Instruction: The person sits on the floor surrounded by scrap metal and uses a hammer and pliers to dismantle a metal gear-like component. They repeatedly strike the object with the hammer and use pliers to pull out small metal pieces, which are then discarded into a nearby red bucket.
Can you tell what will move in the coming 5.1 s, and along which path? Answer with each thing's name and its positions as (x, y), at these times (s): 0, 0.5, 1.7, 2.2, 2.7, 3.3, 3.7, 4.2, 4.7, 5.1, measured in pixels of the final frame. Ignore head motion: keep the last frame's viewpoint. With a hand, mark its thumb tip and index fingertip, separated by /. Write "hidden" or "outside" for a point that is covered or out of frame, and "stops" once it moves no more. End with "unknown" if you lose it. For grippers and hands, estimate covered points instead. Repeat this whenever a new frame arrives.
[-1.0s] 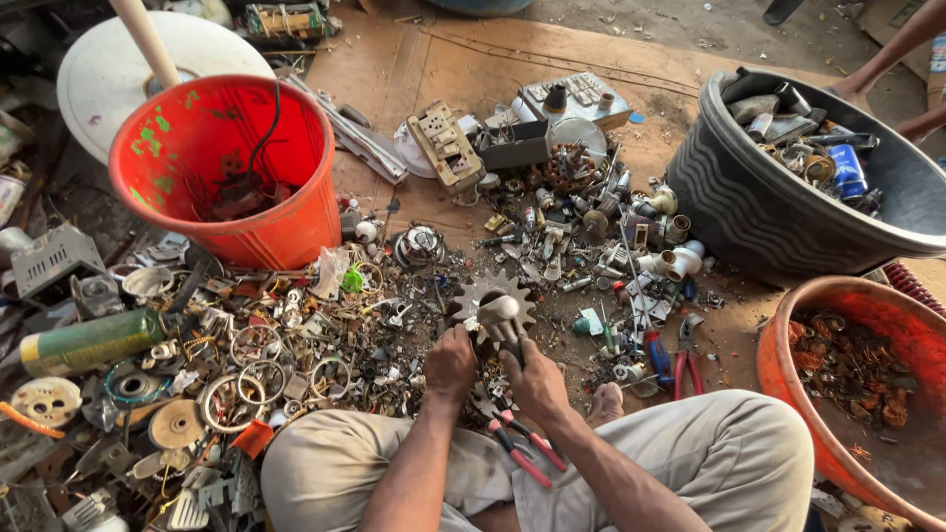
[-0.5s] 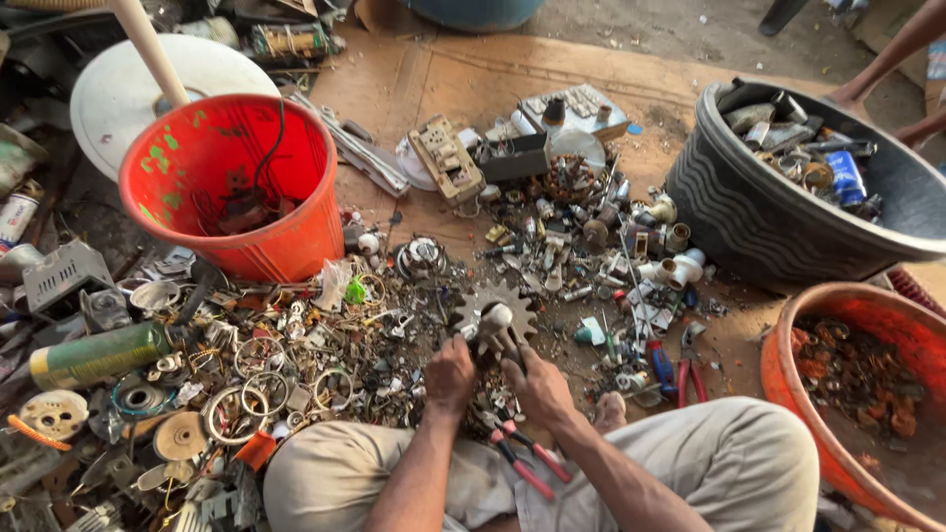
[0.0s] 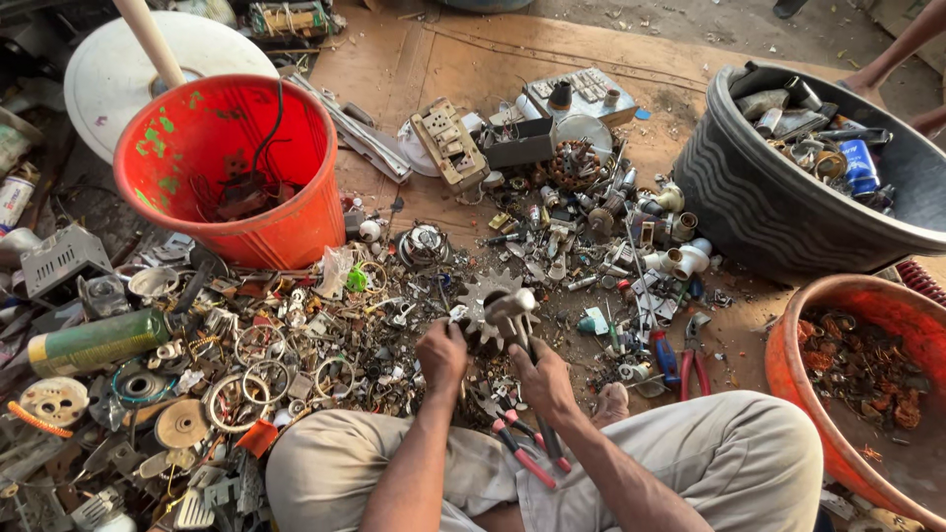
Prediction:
metal hammer: (523, 340) (505, 333) (538, 383) stops
pliers with red and black handles: (519, 433) (519, 433) (519, 433) (519, 433) (519, 433) (527, 407) (533, 386) (526, 447) (508, 438) (508, 441)
small white and metal scrap component: (457, 315) (422, 306) (506, 339) (537, 391) (539, 419) (437, 385) (442, 397) (451, 418) (442, 416) (442, 417)
left hand: (450, 323)/(453, 327) (423, 312)/(427, 311) (498, 336)/(497, 336) (537, 389)/(534, 388) (537, 414)/(541, 417) (456, 375)/(459, 380) (437, 371)/(443, 373) (450, 394)/(460, 386) (448, 395)/(450, 389) (450, 396)/(452, 392)
right hand: (514, 347)/(518, 347) (500, 343)/(505, 343) (544, 356)/(545, 344) (550, 389)/(548, 387) (546, 417)/(540, 415) (510, 456)/(527, 451) (567, 450)/(557, 426) outside/(522, 475) (553, 517)/(510, 478) (550, 519)/(511, 491)

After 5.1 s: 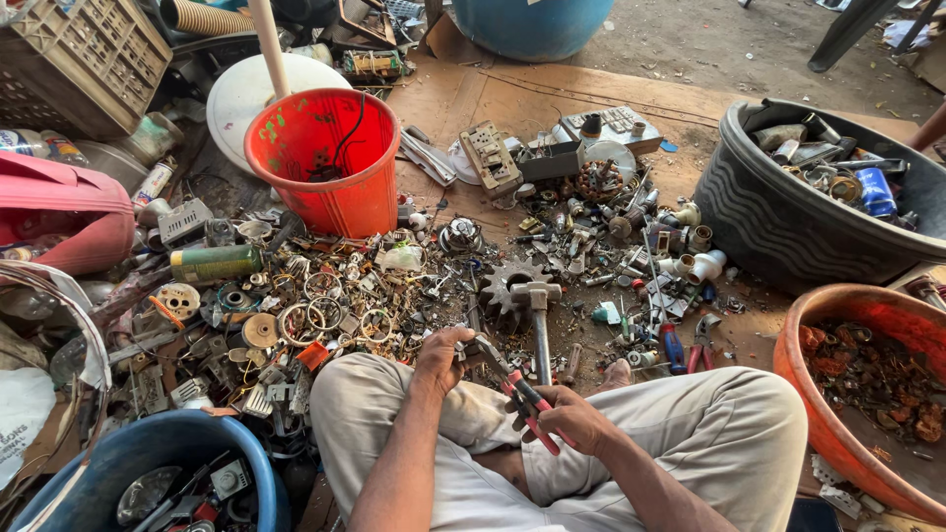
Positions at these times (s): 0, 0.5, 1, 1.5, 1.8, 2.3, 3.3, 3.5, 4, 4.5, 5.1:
pliers with red and black handles: (516, 384) (518, 380) (515, 377) (522, 374) (530, 377) (539, 384) (552, 366) stops
small white and metal scrap component: (461, 349) (468, 345) (467, 337) (475, 338) (476, 329) (489, 342) (498, 332) (497, 333) (499, 340) stops
left hand: (469, 331)/(472, 331) (471, 326)/(479, 325) (475, 325)/(479, 328) (478, 324)/(483, 328) (481, 322)/(485, 332) (494, 334)/(490, 348) (498, 335)/(502, 333) (499, 331)/(504, 331) (499, 332)/(501, 349) (502, 333)/(492, 358) (501, 332)/(502, 348)
right hand: (540, 426)/(511, 406) (539, 422)/(516, 408) (537, 421)/(532, 413) (546, 405)/(543, 398) (553, 418)/(540, 409) (571, 426)/(565, 417) (580, 399)/(553, 369) (579, 405)/(565, 381) (578, 410)/(566, 390) (585, 399)/(572, 382) (587, 398)/(571, 377)

